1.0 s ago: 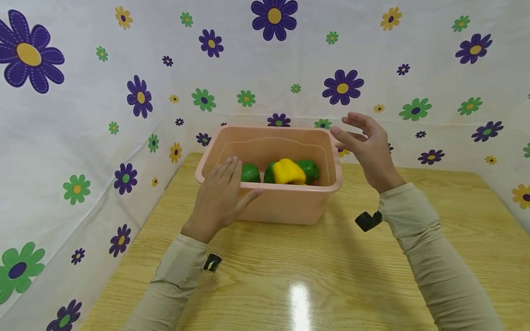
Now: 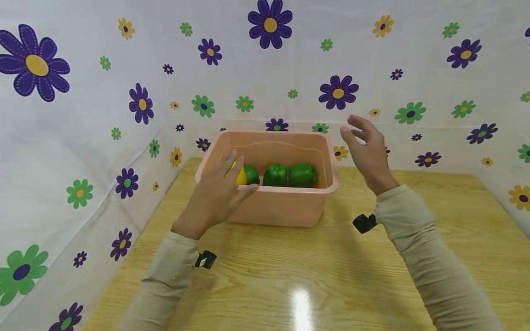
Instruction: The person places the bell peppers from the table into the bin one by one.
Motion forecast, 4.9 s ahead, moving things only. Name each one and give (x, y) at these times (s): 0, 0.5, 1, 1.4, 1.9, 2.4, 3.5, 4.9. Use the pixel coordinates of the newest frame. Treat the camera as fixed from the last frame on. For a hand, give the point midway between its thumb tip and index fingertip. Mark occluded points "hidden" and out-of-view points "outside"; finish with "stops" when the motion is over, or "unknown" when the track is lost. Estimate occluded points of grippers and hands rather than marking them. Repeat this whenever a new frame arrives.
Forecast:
yellow bell pepper: (238, 175) (238, 175) (241, 174) (255, 174) (270, 175) (283, 176) (289, 177) (289, 177)
pink plastic bin: (268, 179) (272, 179) (280, 179) (294, 179) (311, 181) (325, 183) (330, 183) (330, 183)
left hand: (242, 169) (218, 149) (229, 154) unknown
right hand: (332, 124) (308, 152) (319, 155) (336, 154) (353, 156) (366, 157) (373, 157) (374, 158)

